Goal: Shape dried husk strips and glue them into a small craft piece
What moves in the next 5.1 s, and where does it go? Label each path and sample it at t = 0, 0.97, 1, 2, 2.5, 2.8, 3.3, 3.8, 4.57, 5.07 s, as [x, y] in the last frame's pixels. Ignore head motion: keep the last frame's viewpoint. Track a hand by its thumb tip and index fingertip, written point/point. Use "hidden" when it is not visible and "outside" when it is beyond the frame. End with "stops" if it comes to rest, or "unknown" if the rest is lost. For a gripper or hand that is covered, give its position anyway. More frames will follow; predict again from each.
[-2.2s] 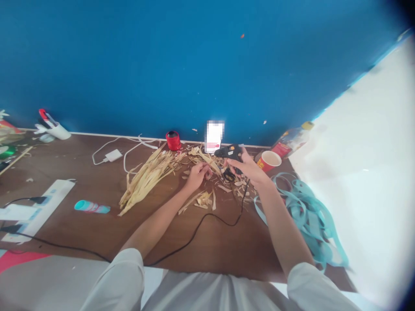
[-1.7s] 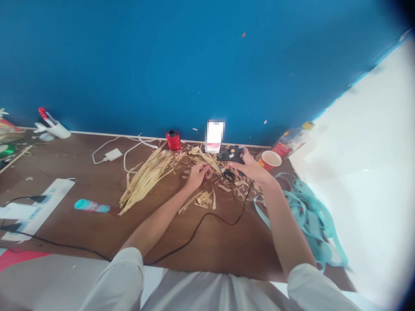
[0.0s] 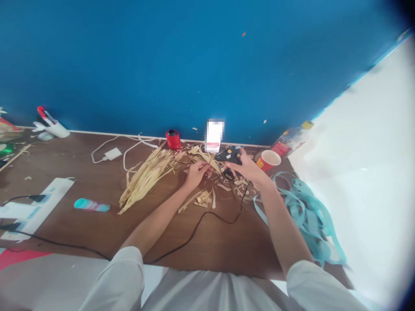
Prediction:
right hand: [227, 164]/[231, 153] [225, 165]/[228, 151] [225, 166]/[228, 151] [226, 165]/[230, 150] [226, 165]/[230, 150] [226, 164]/[231, 149] [227, 163]/[234, 147] [229, 162]/[235, 147] [231, 160]/[241, 144] [231, 160]/[241, 143]

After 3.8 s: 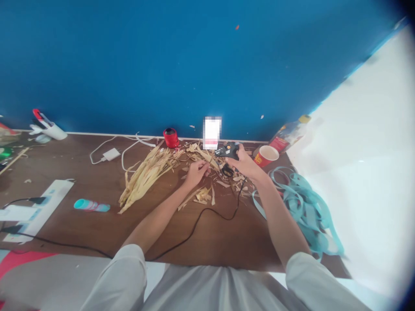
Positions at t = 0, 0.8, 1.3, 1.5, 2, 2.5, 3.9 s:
black hot glue gun: [231, 151] [232, 149] [232, 149] [236, 149] [270, 141] [269, 149] [267, 150]
left hand: [210, 164]/[209, 169] [210, 165]/[210, 168] [210, 164]/[210, 168] [209, 164]/[210, 167] [202, 159]/[204, 162] [204, 160]/[205, 163] [211, 167]/[212, 172]
right hand: [227, 158]/[232, 144] [228, 157]/[238, 140] [229, 157]/[238, 139] [230, 155]/[237, 143] [262, 143]/[275, 133] [262, 154]/[278, 137] [217, 167]/[214, 165]

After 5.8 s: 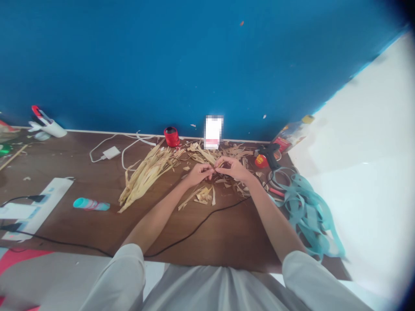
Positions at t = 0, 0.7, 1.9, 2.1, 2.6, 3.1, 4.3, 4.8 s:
right hand: [218, 170]/[216, 167] [219, 169]/[217, 162] [217, 167]/[217, 156] [219, 168]/[218, 155] [219, 168]/[218, 158] [219, 169]/[217, 159] [219, 169]/[216, 159] [224, 158]/[223, 156]

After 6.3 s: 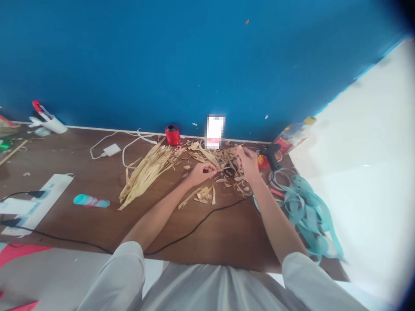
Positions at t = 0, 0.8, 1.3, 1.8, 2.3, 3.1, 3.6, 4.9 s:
right hand: [239, 147]/[238, 157] [238, 148]/[237, 158] [232, 154]/[234, 148] [235, 151]/[234, 153] [233, 153]/[233, 148] [234, 150]/[231, 155] [238, 149]/[234, 149] [234, 150]/[233, 153]

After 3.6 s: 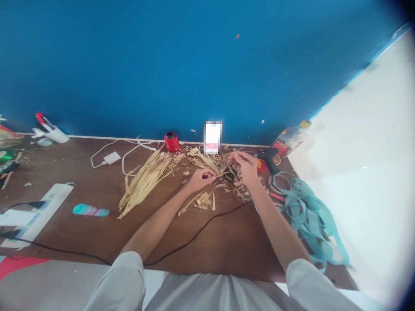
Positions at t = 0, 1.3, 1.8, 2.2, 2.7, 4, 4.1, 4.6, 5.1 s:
left hand: [216, 178]/[216, 178] [216, 178]/[215, 178] [215, 176]/[214, 177] [212, 171]/[211, 171] [211, 172]/[212, 173] [214, 177]/[213, 176] stops
right hand: [236, 154]/[233, 154] [232, 155]/[231, 158] [228, 160]/[226, 158] [221, 170]/[218, 163] [216, 173]/[215, 170] [216, 177]/[218, 175] [217, 177]/[218, 176] [217, 178]/[218, 175] [218, 177]/[218, 169]

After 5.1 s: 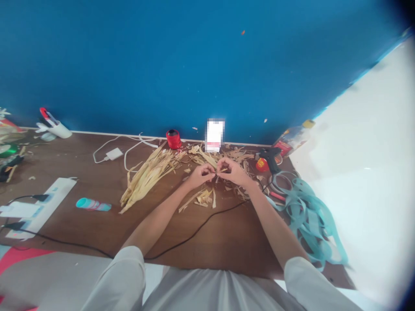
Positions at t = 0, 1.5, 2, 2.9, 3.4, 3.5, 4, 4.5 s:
left hand: [216, 175]/[214, 174] [217, 176]/[215, 174] [216, 175]/[215, 174] [215, 172]/[213, 171] [210, 165]/[207, 165] stops

